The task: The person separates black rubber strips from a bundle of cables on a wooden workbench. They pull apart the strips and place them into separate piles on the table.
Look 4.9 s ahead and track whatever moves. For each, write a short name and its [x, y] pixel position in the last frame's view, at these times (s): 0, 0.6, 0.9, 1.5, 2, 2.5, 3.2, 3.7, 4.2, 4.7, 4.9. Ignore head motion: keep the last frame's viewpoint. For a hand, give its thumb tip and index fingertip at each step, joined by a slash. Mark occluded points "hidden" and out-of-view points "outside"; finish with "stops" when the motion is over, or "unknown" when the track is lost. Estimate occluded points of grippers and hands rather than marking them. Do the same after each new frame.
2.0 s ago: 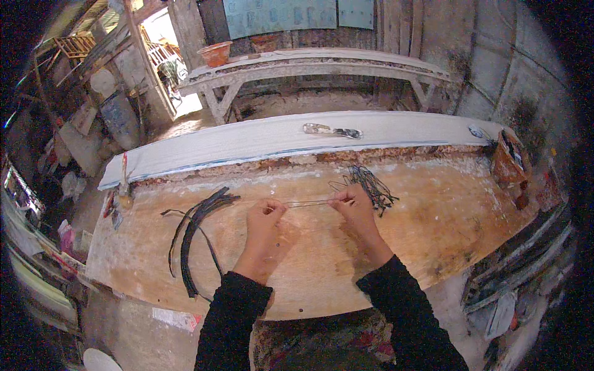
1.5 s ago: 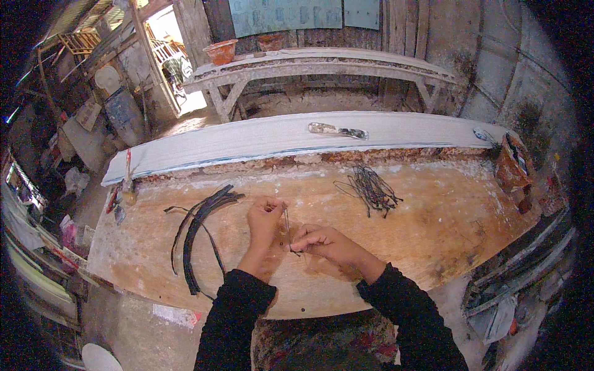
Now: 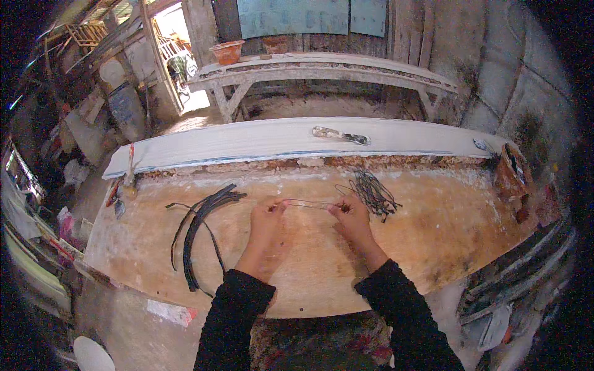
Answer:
thin black knotted loop: [308, 204] [286, 217] [352, 186] [361, 190] hidden hidden hidden hidden hidden hidden hidden
wide black rubber strip: [206, 225] [206, 225] [206, 225] [217, 230] [302, 204] [300, 204] [303, 201] [306, 202] [319, 199] [315, 198] [313, 200]
left hand: [284, 204]/[286, 204] [270, 196]/[269, 196] [243, 207]/[231, 200] [230, 217]/[218, 204] [313, 210]/[306, 191] [311, 214]/[311, 202] [310, 213]/[311, 203] [312, 215]/[312, 207] [312, 220]/[315, 207] [306, 214]/[311, 208] [309, 216]/[313, 210]
right hand: [329, 210]/[333, 212] [304, 237]/[309, 237] [348, 198]/[353, 198] [371, 192]/[375, 195] [340, 199]/[342, 199] [318, 217]/[319, 213] [313, 220]/[317, 217] [315, 220]/[318, 220] [319, 217]/[319, 218] [323, 213]/[324, 219] [322, 213]/[324, 220]

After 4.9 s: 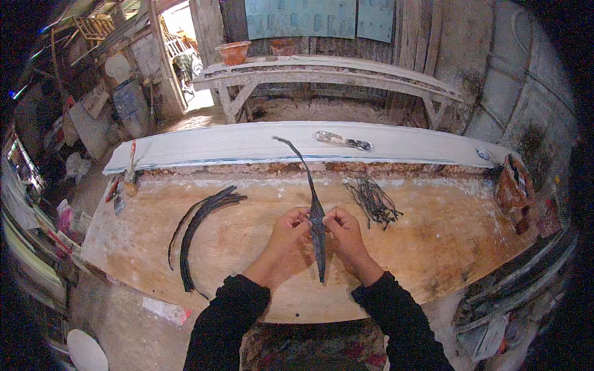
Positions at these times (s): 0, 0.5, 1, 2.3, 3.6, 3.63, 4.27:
wide black rubber strip: [316, 206] [311, 214] [321, 207] [317, 219] [314, 229] [313, 228] [314, 221]
left hand: [311, 221]/[316, 215] [309, 217]/[310, 219] [312, 220]/[312, 225] stops

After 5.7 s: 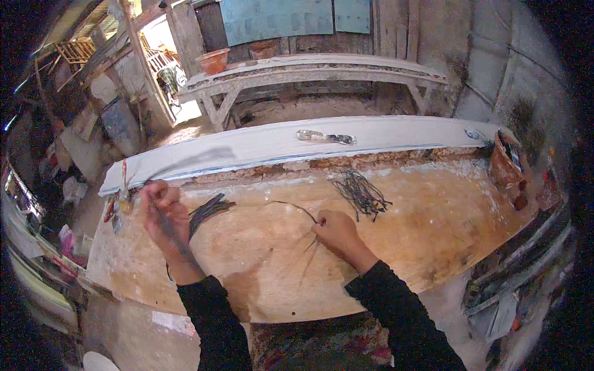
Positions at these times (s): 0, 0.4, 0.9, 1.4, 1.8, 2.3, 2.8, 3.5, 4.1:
wide black rubber strip: [150, 188] [218, 205] [301, 225] [302, 220] [303, 219] [304, 220] [307, 221] [303, 225] [178, 207]
left hand: [152, 194]/[159, 191] [212, 184]/[220, 186] [302, 216]/[302, 213] [304, 217]/[303, 216] [302, 220]/[301, 219] [304, 221]/[303, 217] [307, 221]/[308, 217] [300, 216]/[305, 215] [155, 201]/[161, 195]
right hand: [315, 227]/[321, 226] [319, 222]/[324, 220] [307, 214]/[305, 216] [310, 216]/[311, 217] [308, 221]/[313, 222] [309, 223]/[316, 224] [309, 220]/[317, 222] [309, 220]/[309, 223] [313, 227]/[317, 228]

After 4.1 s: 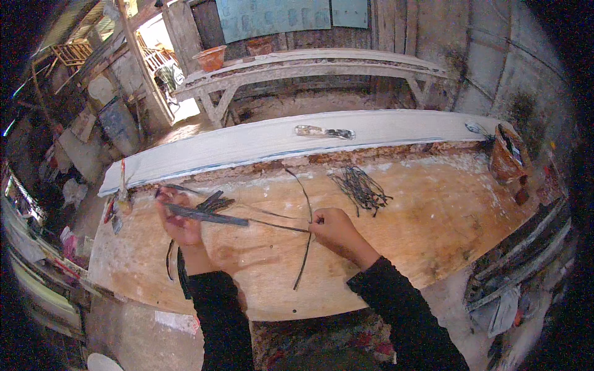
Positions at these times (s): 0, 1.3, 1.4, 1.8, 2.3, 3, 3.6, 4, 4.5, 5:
wide black rubber strip: [176, 209] [304, 218] [304, 218] [306, 219] [308, 225] [238, 200] [204, 218] [263, 205] [288, 209] [281, 206]
thin black rubber strip: hidden hidden hidden hidden hidden [306, 224] [326, 216] [309, 225] stops
left hand: [153, 204]/[159, 197] [302, 218]/[300, 216] [302, 218]/[300, 216] [302, 221]/[300, 218] [304, 220]/[306, 220] [219, 189]/[223, 191] [181, 202]/[187, 208] [264, 202]/[263, 202] [275, 214]/[275, 209] [252, 204]/[254, 200]
right hand: [313, 226]/[317, 227] [307, 218]/[308, 221] [308, 216]/[310, 220] [309, 221]/[315, 223] [307, 220]/[317, 223] [312, 226]/[319, 225] [324, 210]/[330, 210] [319, 207]/[319, 210] [324, 198]/[310, 205] [319, 210]/[320, 217]

